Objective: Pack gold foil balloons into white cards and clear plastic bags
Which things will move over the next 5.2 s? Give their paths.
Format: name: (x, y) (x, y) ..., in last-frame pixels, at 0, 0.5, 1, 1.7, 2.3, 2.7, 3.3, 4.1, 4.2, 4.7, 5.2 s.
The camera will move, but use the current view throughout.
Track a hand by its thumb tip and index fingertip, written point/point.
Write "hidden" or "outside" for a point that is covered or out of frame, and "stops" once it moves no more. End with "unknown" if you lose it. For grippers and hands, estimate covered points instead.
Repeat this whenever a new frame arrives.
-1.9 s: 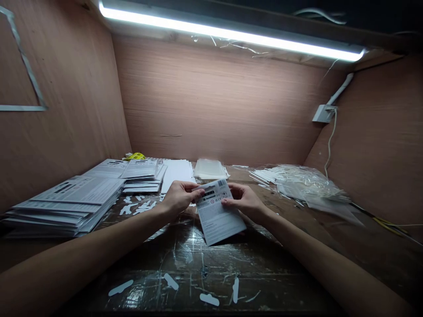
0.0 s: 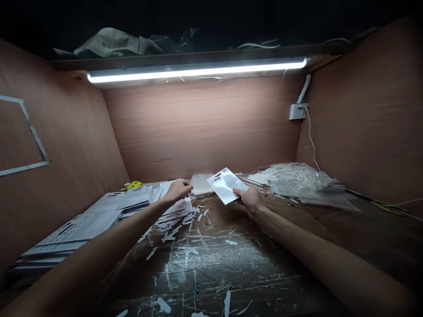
white printed card: (227, 186) (220, 196) (215, 200) (206, 218) (211, 207) (214, 200) (217, 199) (221, 196) (222, 196) (219, 198) (209, 195)
clear plastic bag: hidden (204, 181) (203, 181) (179, 174) (187, 182) (186, 186) (188, 187) (188, 186) (189, 186) (189, 192) (193, 194)
left hand: (195, 189)/(192, 193) (203, 186)/(193, 185) (195, 171)/(194, 173) (187, 193)/(187, 188) (188, 193)/(197, 193) (189, 195)/(200, 194) (196, 201)/(201, 195) (194, 200)/(202, 199) (194, 200)/(202, 199) (199, 204)/(206, 204) (194, 199)/(199, 197)
right hand: (232, 191)/(234, 191) (227, 199)/(228, 198) (224, 202)/(224, 201) (218, 216)/(218, 216) (220, 202)/(225, 207) (223, 197)/(230, 204) (226, 195)/(233, 203) (231, 190)/(233, 194) (232, 190)/(233, 194) (226, 193)/(231, 200) (223, 198)/(227, 202)

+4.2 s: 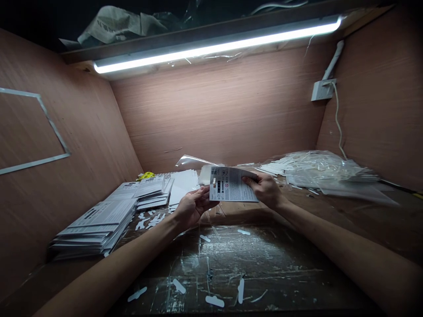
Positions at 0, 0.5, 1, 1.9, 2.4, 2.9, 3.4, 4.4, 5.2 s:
white printed card: (233, 185) (230, 188) (219, 184) (211, 187) (213, 187) (214, 187) (213, 191) (211, 193) (204, 189)
clear plastic bag: (198, 175) (199, 181) (203, 183) (210, 187) (213, 187) (214, 187) (213, 191) (213, 194) (206, 191)
thin white adhesive liner strip: hidden hidden hidden hidden hidden hidden hidden (256, 179) (235, 183)
left hand: (204, 189)/(213, 188) (210, 193)/(216, 193) (204, 188)/(209, 187) (209, 188)/(210, 186) (213, 190)/(213, 191) (216, 191)/(218, 197) (216, 193)/(213, 190) (209, 190)/(210, 190) (201, 188)/(202, 190)
right hand: (243, 179)/(244, 183) (237, 182)/(243, 190) (235, 187)/(238, 192) (226, 192)/(229, 195) (228, 188)/(233, 190) (228, 190)/(230, 192) (275, 183)/(272, 184) (270, 182)/(267, 179) (246, 180)/(242, 183)

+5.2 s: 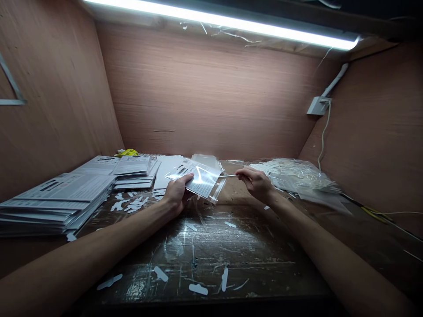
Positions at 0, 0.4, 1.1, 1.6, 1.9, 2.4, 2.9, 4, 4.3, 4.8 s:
white printed card: (196, 178) (197, 178) (202, 183) (203, 182) (206, 188) (204, 180) (206, 181) (207, 191) (210, 196) (209, 198)
clear plastic bag: (198, 180) (199, 180) (204, 185) (205, 184) (208, 190) (204, 182) (206, 181) (207, 191) (210, 196) (209, 198)
left hand: (194, 176)/(194, 178) (195, 177)/(195, 179) (200, 181)/(199, 181) (199, 180)/(201, 180) (204, 186)/(206, 186) (207, 187)/(210, 188) (208, 187)/(204, 191) (203, 182)/(195, 198) (218, 214)/(210, 213) (201, 209)/(206, 211)
right hand: (240, 175)/(236, 177) (242, 174)/(238, 175) (232, 188)/(227, 177) (239, 192)/(232, 178) (232, 192)/(227, 184) (221, 194)/(217, 193) (211, 206)/(210, 211) (225, 200)/(223, 204) (228, 206)/(226, 211) (223, 206)/(224, 204)

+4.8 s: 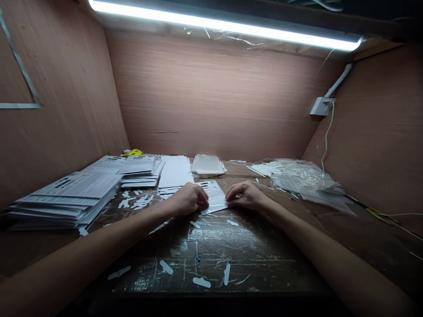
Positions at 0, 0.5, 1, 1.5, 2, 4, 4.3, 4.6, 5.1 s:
white printed card: (212, 197) (211, 198) (214, 198) (215, 196) (212, 195) (182, 158) (86, 180) (87, 188) (86, 188)
clear plastic bag: (212, 197) (211, 198) (214, 198) (215, 196) (212, 195) (182, 158) (86, 180) (87, 188) (86, 188)
large clear plastic bag: hidden hidden hidden hidden hidden hidden (258, 208) (234, 214) (227, 207)
left hand: (204, 208)/(209, 210) (200, 210)/(202, 213) (211, 216)/(210, 208) (211, 214)/(208, 213) (213, 213)/(214, 212) (184, 160)/(188, 157) (82, 170)/(91, 166) (104, 195)/(96, 198) (185, 193)/(178, 191)
right hand: (226, 205)/(227, 203) (232, 197)/(232, 197) (241, 188)/(236, 182) (240, 187)/(238, 190) (221, 199)/(215, 185) unknown

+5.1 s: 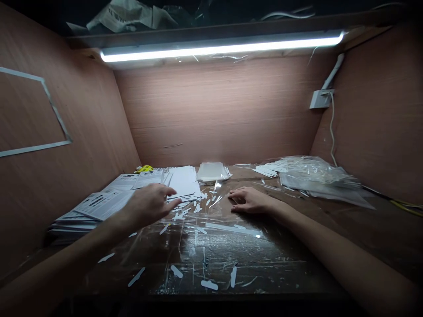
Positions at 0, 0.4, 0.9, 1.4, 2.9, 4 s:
large clear plastic bag: (233, 211) (223, 208) (208, 184) (221, 184) (229, 208) (202, 186)
pile of clear plastic bags: (317, 180) (317, 180) (317, 180) (319, 180) (304, 176) (302, 169)
left hand: (189, 201)/(184, 200) (216, 202)/(211, 188) (196, 177)/(194, 176) (207, 190)/(210, 191) (215, 206)/(215, 200) (209, 198)/(210, 186)
right hand: (232, 212)/(226, 199) (225, 202)/(222, 202) (277, 184)/(278, 180) (288, 183)/(291, 182) (301, 158)/(299, 165) (223, 205)/(210, 194)

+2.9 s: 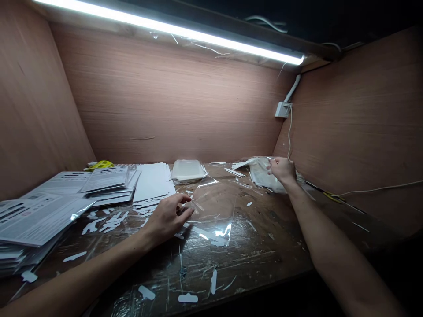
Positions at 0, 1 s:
large clear plastic bag: (208, 210) (180, 187)
left hand: (194, 209)/(193, 201) (188, 200)/(188, 187)
right hand: (269, 160)/(268, 166) (203, 207)/(189, 196)

